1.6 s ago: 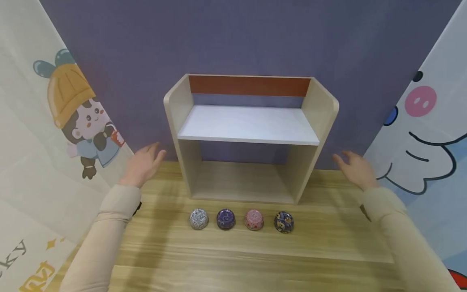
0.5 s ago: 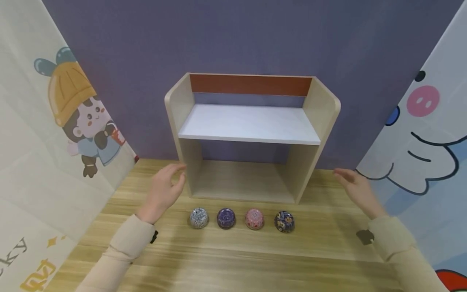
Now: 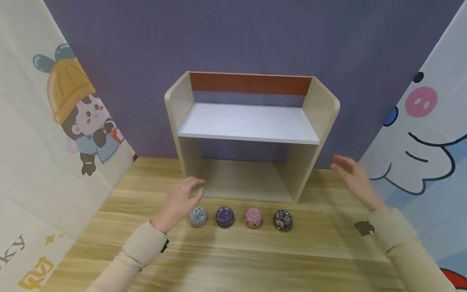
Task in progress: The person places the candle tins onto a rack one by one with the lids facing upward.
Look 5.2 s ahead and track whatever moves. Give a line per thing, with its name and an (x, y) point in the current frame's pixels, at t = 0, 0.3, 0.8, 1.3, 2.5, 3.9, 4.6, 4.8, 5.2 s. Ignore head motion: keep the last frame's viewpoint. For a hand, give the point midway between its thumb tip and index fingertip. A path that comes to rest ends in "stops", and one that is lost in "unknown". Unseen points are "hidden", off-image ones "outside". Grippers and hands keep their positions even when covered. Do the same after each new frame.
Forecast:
white and gray patterned candle tin: (198, 216) (198, 216) (198, 216) (198, 216) (198, 216) hidden (205, 206) (207, 204) (210, 198)
left hand: (205, 187) (211, 199) (211, 204) (212, 204) (202, 219) (200, 218) (204, 205) (207, 202) (212, 199)
right hand: (338, 160) (336, 139) (319, 129) (319, 128) (319, 132) stops

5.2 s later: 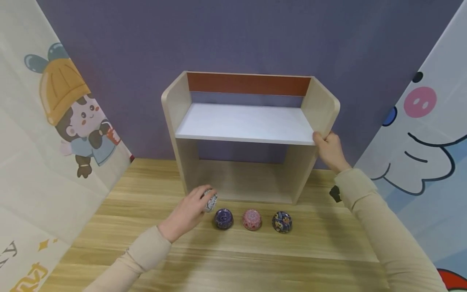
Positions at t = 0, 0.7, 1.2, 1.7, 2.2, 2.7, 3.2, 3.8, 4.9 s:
white and gray patterned candle tin: (209, 200) (212, 196) (213, 194) (214, 195) (215, 197) (218, 200) (218, 201) (222, 197) (259, 157)
left hand: (210, 201) (216, 198) (219, 193) (221, 195) (221, 198) (227, 201) (226, 203) (230, 199) (268, 157)

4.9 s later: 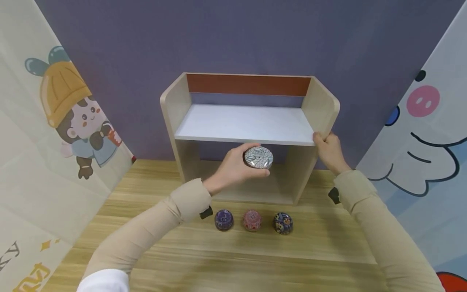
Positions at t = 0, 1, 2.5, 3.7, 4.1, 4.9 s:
white and gray patterned candle tin: (258, 158) (288, 123) (301, 125) stops
left hand: (267, 158) (297, 123) (307, 121) stops

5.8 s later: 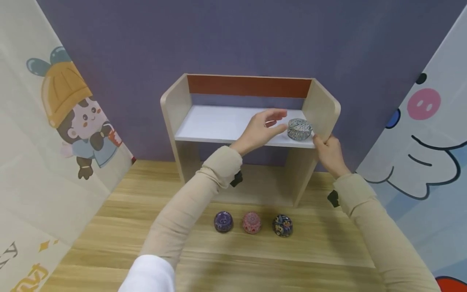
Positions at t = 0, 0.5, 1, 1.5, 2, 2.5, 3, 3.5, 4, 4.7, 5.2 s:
left hand: (290, 119) (275, 136) (259, 166) (250, 192) (242, 213) (233, 222) (230, 225) (231, 225) (231, 225) (230, 224) (229, 214)

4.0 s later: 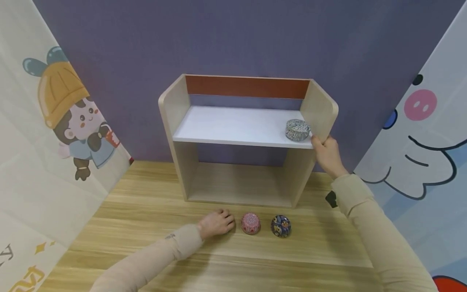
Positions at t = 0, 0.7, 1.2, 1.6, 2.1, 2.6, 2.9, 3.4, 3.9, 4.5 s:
purple patterned candle tin: hidden hidden hidden (227, 211) (231, 204) (232, 201) stops
left hand: (229, 225) (229, 225) (228, 215) (228, 210) (235, 205) (237, 203) (238, 204) stops

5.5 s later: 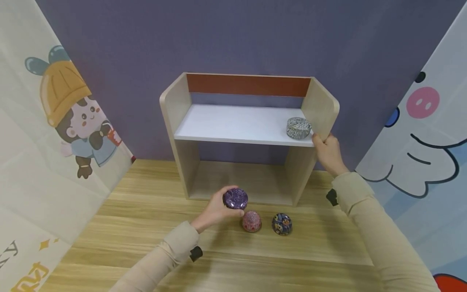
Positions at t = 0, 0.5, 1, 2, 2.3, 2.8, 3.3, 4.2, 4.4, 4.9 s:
purple patterned candle tin: (236, 199) (239, 192) (245, 186) (261, 161) (263, 148) (270, 131) (270, 125) stops
left hand: (243, 202) (247, 195) (254, 188) (270, 163) (272, 148) (279, 131) (278, 121) stops

